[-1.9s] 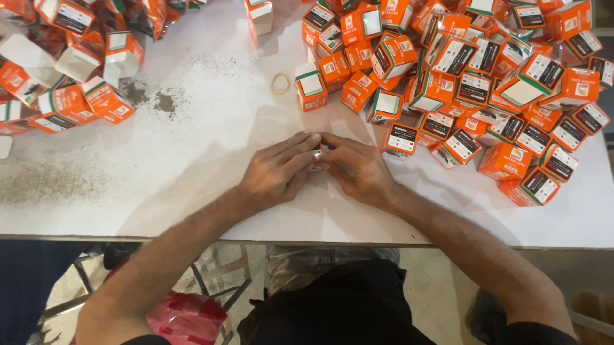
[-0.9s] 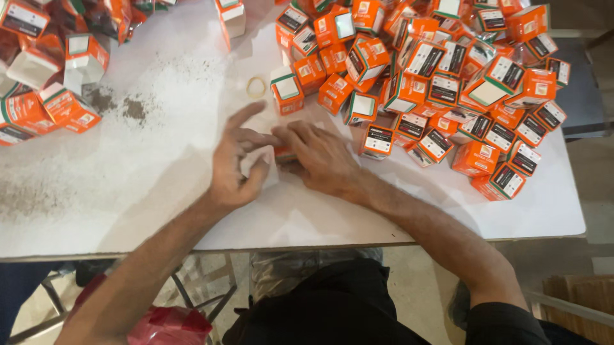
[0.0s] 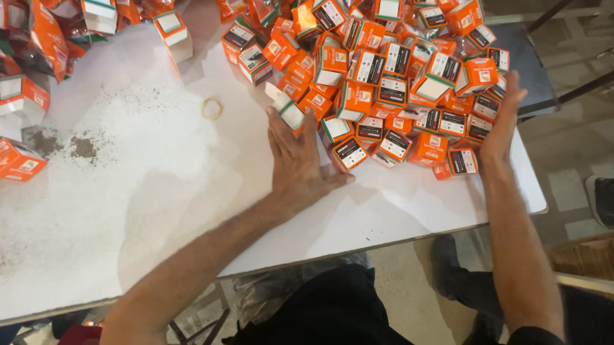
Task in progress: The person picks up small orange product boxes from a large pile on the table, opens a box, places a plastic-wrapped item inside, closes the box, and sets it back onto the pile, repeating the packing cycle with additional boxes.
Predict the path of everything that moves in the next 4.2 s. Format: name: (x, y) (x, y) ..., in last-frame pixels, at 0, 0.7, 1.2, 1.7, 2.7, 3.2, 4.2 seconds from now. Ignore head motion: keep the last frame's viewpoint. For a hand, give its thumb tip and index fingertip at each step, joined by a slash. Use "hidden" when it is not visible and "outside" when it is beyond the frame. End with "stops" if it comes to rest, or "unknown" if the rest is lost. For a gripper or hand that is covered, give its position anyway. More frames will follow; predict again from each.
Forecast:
small orange box: (290, 112) (341, 86) (343, 112) (370, 122) (358, 114) (314, 151) (299, 105)
left hand: (351, 183)/(307, 111) (381, 150)/(350, 89) (388, 183)/(348, 115) (410, 177)/(376, 119) (350, 122)/(348, 114) (325, 178)/(338, 142) outside
right hand: (526, 98)/(512, 74) outside outside (511, 111)/(497, 85) (405, 147)/(389, 129) (325, 189)/(334, 133) (305, 133)/(298, 100)

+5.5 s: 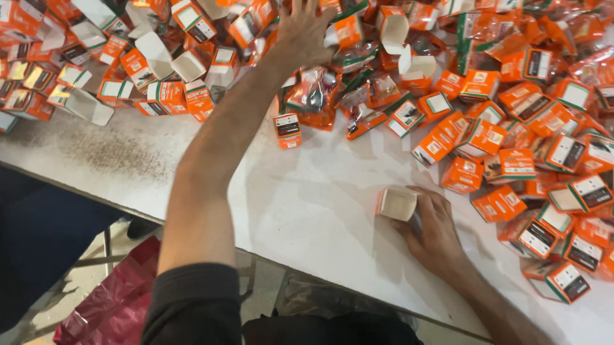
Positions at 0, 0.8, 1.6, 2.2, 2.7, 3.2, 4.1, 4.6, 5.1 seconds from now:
small orange box: (397, 203) (402, 246) (395, 242) (389, 238) (392, 244) (394, 247) (516, 151) stops
small orange box: (288, 129) (288, 129) (288, 129) (288, 129) (288, 129) (288, 129) (304, 174) hidden hidden
small orange box: hidden (344, 68) (344, 68) (344, 68) (344, 68) (344, 68) (344, 68) (344, 68) (425, 175)
orange plastic-wrapped packet: hidden (311, 175) (379, 222) (371, 213) hidden hidden hidden hidden hidden
left hand: (340, 50)/(337, 1) (294, 211)/(322, 186) (375, 226)/(377, 213) (374, 203)/(372, 200) (374, 204)/(380, 196) (371, 235)/(373, 227) (306, 186)/(295, 150) (335, 105)/(333, 82) (392, 189)/(432, 178)
right hand: (396, 222)/(406, 194) (388, 244)/(403, 211) (374, 240)/(387, 212) (377, 238)/(390, 209) (377, 240)/(385, 217) (378, 238)/(394, 209) (373, 243)/(400, 194) (496, 177)/(590, 161) (417, 229)/(455, 180)

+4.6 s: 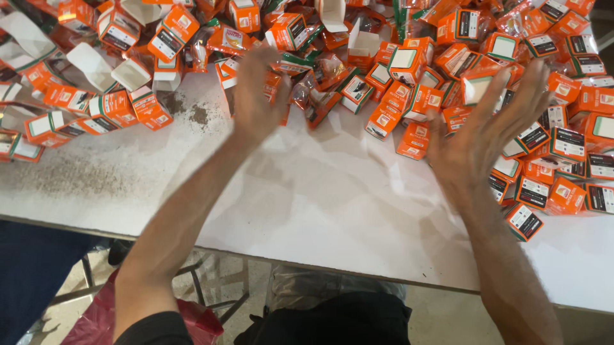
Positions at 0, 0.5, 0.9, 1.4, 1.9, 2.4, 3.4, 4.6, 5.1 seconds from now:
small orange box: (288, 32) (373, 124) (351, 167) (362, 178) (359, 175) (350, 173) (348, 178) hidden hidden
small orange box: (363, 46) (363, 46) (363, 46) (363, 46) (363, 46) (363, 46) (363, 46) (365, 36) (351, 164)
orange plastic-wrapped packet: (315, 101) (315, 101) (319, 106) (348, 181) (357, 172) (350, 173) hidden hidden hidden
left hand: (284, 76)/(277, 52) (349, 144)/(380, 126) (304, 122)/(329, 104) (331, 191)/(333, 170) (349, 176)/(349, 166) (351, 167)/(354, 163) (343, 195)/(348, 176) (355, 19)/(351, 17) (339, 77)/(334, 44)
right hand: (433, 115)/(495, 79) (372, 172)/(398, 123) (348, 189)/(358, 154) (354, 191)/(359, 161) (348, 196)/(356, 166) (348, 193)/(373, 160) (349, 196)/(367, 173) (370, 159)/(396, 121) (351, 185)/(363, 149)

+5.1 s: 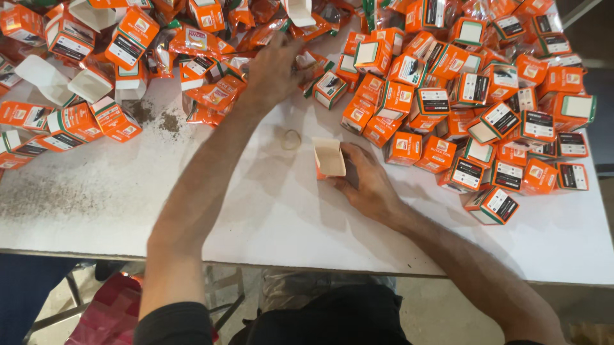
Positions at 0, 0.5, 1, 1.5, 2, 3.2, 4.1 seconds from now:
small orange box: (330, 161) (334, 169) (336, 167) (335, 168) (325, 168) (327, 174) hidden
orange plastic-wrapped packet: (305, 65) (283, 82) (330, 163) (337, 170) hidden hidden hidden
left hand: (311, 72)/(303, 39) (287, 88)/(290, 75) (331, 179)/(328, 158) (332, 170)/(335, 165) (322, 159)/(321, 152) (318, 195)/(323, 181) unknown
right hand: (332, 182)/(341, 145) (333, 188)/(341, 152) (332, 187)/(338, 151) (332, 189)/(341, 155) (335, 190)/(333, 160) (333, 189)/(340, 166) (328, 169)/(332, 143)

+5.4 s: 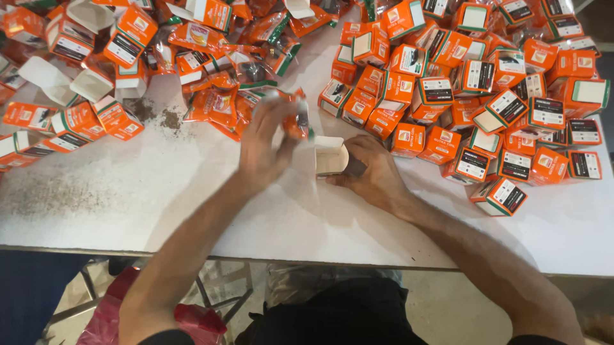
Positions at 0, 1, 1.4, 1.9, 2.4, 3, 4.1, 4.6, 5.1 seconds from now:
small orange box: (331, 158) (330, 161) (327, 159) (327, 159) (327, 164) (327, 163) (327, 164) (339, 144) outside
orange plastic-wrapped packet: (296, 115) (323, 156) (322, 154) (328, 160) hidden hidden hidden hidden hidden
left hand: (300, 134)/(296, 114) (332, 157)/(330, 145) (322, 158)/(328, 147) (325, 151)/(321, 148) (328, 180)/(328, 159) (326, 179)/(328, 162) (309, 187)/(326, 169) (301, 165)/(287, 139) (251, 38)/(244, 27)
right hand: (331, 183)/(337, 151) (331, 186)/(335, 152) (332, 185)/(335, 157) (330, 182)/(340, 161) (336, 177)/(342, 155) (337, 177)/(335, 156) (334, 176)/(337, 161) (342, 162)/(336, 156) (338, 161)/(361, 107)

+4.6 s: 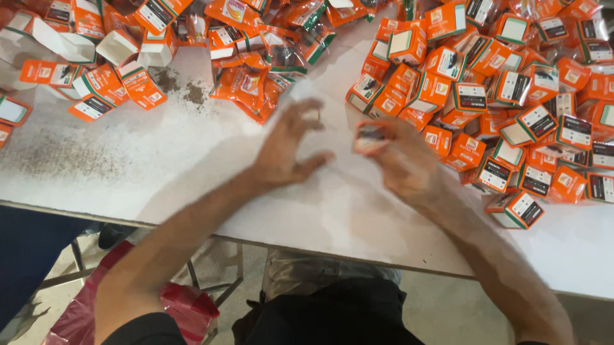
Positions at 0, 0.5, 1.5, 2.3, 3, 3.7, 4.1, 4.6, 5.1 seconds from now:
small orange box: (372, 137) (497, 4) hidden hidden hidden hidden hidden hidden hidden
small orange box: hidden outside (351, 153) (353, 152) (355, 155) (359, 160) (358, 155) (358, 162) (359, 161)
orange plastic-wrapped packet: (242, 84) (251, 93) (276, 116) (352, 152) hidden hidden hidden hidden hidden
left hand: (327, 155)/(319, 126) (294, 21)/(293, 7) (278, 128)/(273, 110) (355, 159)/(355, 149) (356, 150)/(350, 124) (357, 171)/(365, 146) (354, 168)/(354, 157) (354, 180)/(351, 168) (350, 169)/(353, 161)
right hand: (371, 155)/(369, 147) (365, 154)/(399, 103) (345, 176)/(354, 136) (352, 176)/(357, 148) (353, 177)/(365, 145) (355, 175)/(372, 152) (355, 175)/(379, 150) (353, 179)/(371, 148) (352, 178)/(368, 147)

